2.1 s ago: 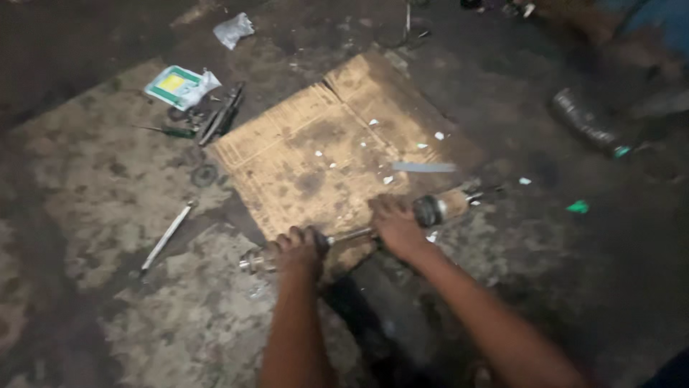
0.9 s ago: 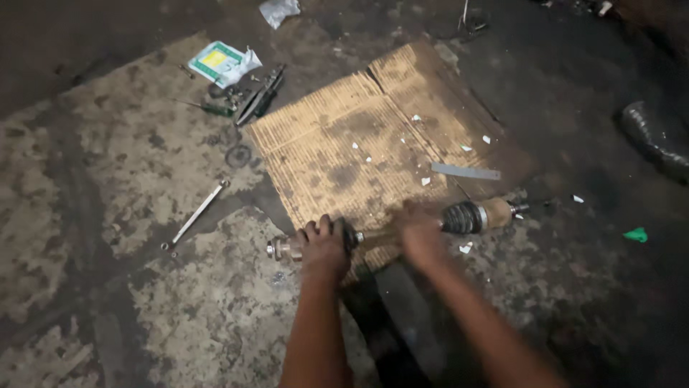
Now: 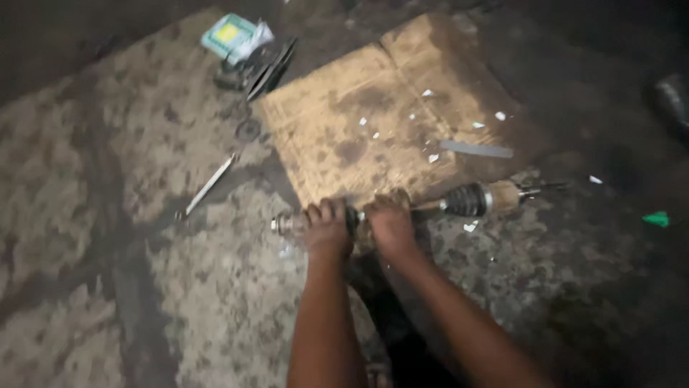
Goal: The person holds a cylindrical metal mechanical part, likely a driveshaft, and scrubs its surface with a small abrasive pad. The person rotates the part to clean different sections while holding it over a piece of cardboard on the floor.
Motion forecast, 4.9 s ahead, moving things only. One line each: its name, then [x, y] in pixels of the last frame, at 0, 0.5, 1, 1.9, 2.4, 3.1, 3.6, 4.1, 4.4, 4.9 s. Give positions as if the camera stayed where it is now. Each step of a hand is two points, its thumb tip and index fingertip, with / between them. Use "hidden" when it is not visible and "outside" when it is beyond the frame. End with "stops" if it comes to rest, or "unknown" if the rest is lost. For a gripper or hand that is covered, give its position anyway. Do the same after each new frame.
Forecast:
metal driveshaft with rubber boots: [396, 212] [408, 213] [376, 228] [418, 86] [397, 13] [393, 1] [419, 28] outside outside outside
small abrasive sandpaper pad: [392, 199] [393, 202] [382, 221] [469, 115] [484, 84] [501, 44] outside outside outside outside
left hand: [349, 224]/[341, 198] [355, 215]/[329, 190] [281, 218]/[281, 223] outside outside outside outside outside outside outside
right hand: [372, 222]/[366, 211] [372, 223]/[371, 215] [371, 237]/[365, 220] [456, 121]/[466, 80] outside [515, 32]/[484, 28] outside outside outside outside

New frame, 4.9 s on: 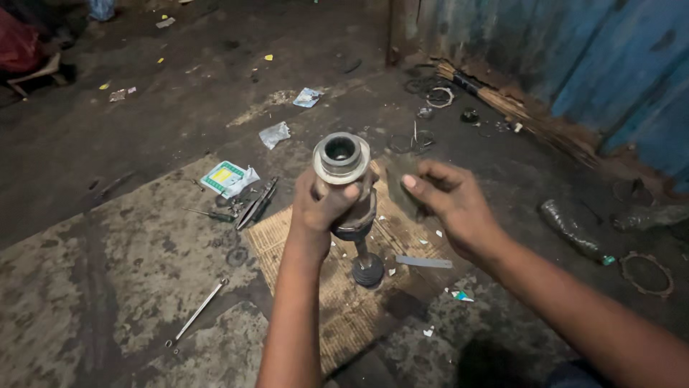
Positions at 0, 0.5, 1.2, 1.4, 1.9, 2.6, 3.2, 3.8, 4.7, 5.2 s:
metal driveshaft with rubber boots: [353, 216] [359, 224] [352, 227] [354, 226] [352, 225] [353, 224] [351, 224] [350, 223] [354, 231] [352, 231]
small abrasive sandpaper pad: [404, 190] [395, 177] [391, 191] [390, 189] [389, 184] [417, 180] [408, 173] [417, 162] [441, 177] [394, 170]
left hand: [353, 189]/[358, 169] [370, 202]/[372, 168] [360, 198]/[351, 152] [365, 201]/[355, 153] [368, 204]/[359, 155] [356, 203]/[356, 170] [358, 210]/[360, 168] [351, 210]/[359, 170] [357, 216]/[369, 185] [353, 213]/[363, 183]
right hand: [406, 182]/[404, 185] [388, 173]/[382, 164] [394, 203]/[402, 215] [387, 209]/[392, 209] [388, 208]/[397, 212] [420, 186]/[420, 186] [389, 216]/[383, 211] [429, 168]/[429, 160] [432, 155]/[429, 147] [421, 191]/[402, 153]

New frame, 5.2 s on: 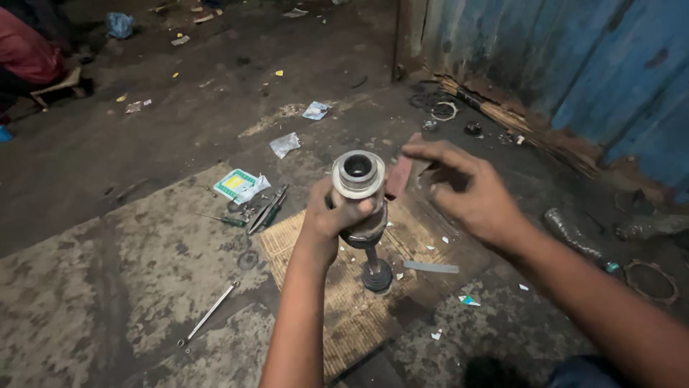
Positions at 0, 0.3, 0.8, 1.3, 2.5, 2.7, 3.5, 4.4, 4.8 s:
small abrasive sandpaper pad: [404, 169] [403, 182] [411, 200] [397, 185] [401, 188] [398, 192] [395, 197] [398, 192] [399, 190]
left hand: [367, 207]/[375, 181] [368, 208]/[376, 181] [364, 201]/[368, 176] [369, 205]/[375, 176] [359, 218]/[368, 178] [357, 211]/[351, 162] [360, 202]/[361, 166] [359, 194]/[359, 158] [358, 192]/[363, 160]
right hand: [428, 188]/[411, 154] [417, 190]/[420, 170] [403, 209]/[396, 192] [396, 195]/[393, 177] [419, 204]/[408, 193] [414, 216]/[409, 204] [399, 221]/[395, 217] [465, 177]/[449, 174] [421, 205]/[408, 199]

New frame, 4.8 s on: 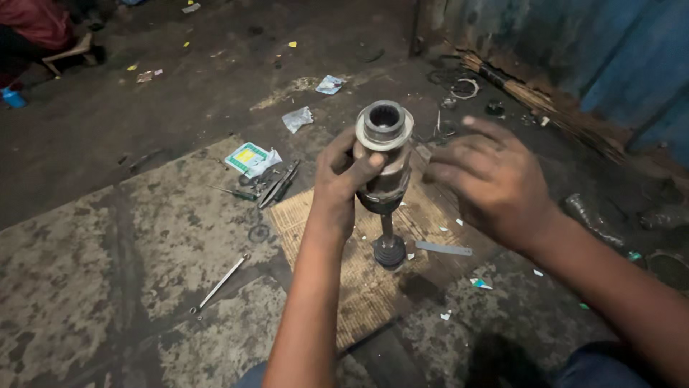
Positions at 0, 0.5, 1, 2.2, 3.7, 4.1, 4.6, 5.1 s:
small abrasive sandpaper pad: [422, 160] [415, 168] [417, 160] [418, 170] [418, 201] [414, 192] [391, 216] [417, 158]
left hand: [378, 160]/[382, 127] [379, 165]/[383, 129] [378, 161]/[381, 123] [404, 155]/[377, 134] [386, 166]/[389, 146] [383, 177]/[395, 144] [386, 165]/[395, 143] [382, 167]/[394, 143]
right hand: [444, 177]/[431, 170] [420, 195]/[410, 185] [436, 171]/[430, 162] [442, 190]/[425, 177] [434, 216]/[423, 206] [420, 202]/[421, 192] [398, 219]/[391, 215] [437, 176]/[427, 166]

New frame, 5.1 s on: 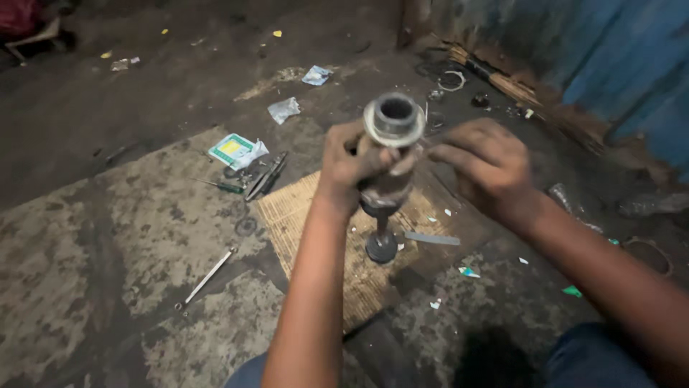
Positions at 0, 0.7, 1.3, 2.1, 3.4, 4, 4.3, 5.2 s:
metal driveshaft with rubber boots: [385, 186] [378, 183] [374, 180] [383, 183] [393, 190] [368, 178] [377, 178] [376, 169]
small abrasive sandpaper pad: [423, 148] [400, 217] [435, 135] [442, 157] [444, 187] [434, 194] [428, 167] [418, 159]
left hand: [391, 155]/[400, 132] [373, 152]/[379, 141] [369, 151]/[377, 129] [405, 136]/[376, 113] [358, 126]/[381, 132] [313, 126]/[339, 114] [320, 128]/[339, 120] [318, 125]/[329, 120]
right hand: [443, 165]/[434, 155] [437, 218]/[427, 205] [453, 160]/[446, 147] [467, 177]/[456, 164] [464, 218]/[450, 210] [442, 209]/[442, 198] [430, 186]/[427, 181] [435, 167]/[425, 155]

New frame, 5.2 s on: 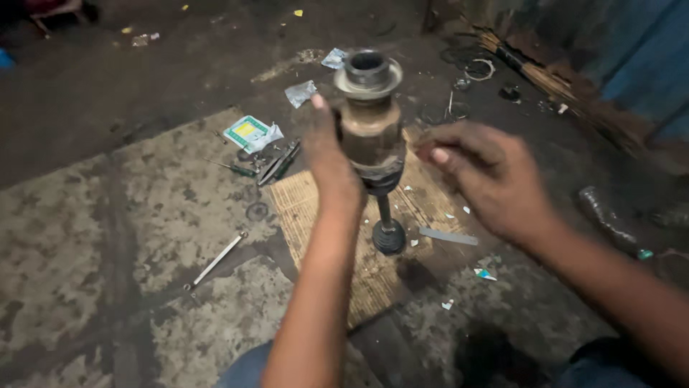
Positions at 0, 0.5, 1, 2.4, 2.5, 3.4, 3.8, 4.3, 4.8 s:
metal driveshaft with rubber boots: [376, 156] [385, 151] [396, 147] [395, 154] [397, 151] [406, 149] [397, 148] [399, 151] [407, 164]
small abrasive sandpaper pad: [417, 144] [418, 159] [427, 154] [424, 164] [432, 160] [438, 145] [443, 129] [434, 167] [450, 169]
left hand: [314, 105]/[330, 101] [333, 110]/[365, 122] [351, 118]/[374, 117] [354, 123]/[372, 114] [354, 123]/[370, 114] [372, 141]/[363, 101] [360, 126]/[356, 96] [358, 125]/[362, 100] [390, 122]/[397, 86]
right hand: [435, 154]/[425, 141] [428, 159]/[427, 161] [437, 155]/[437, 157] [434, 160]/[437, 158] [445, 155]/[447, 155] [437, 138]/[449, 139] [456, 131]/[462, 131] [446, 177]/[447, 178] [442, 136]/[448, 135]

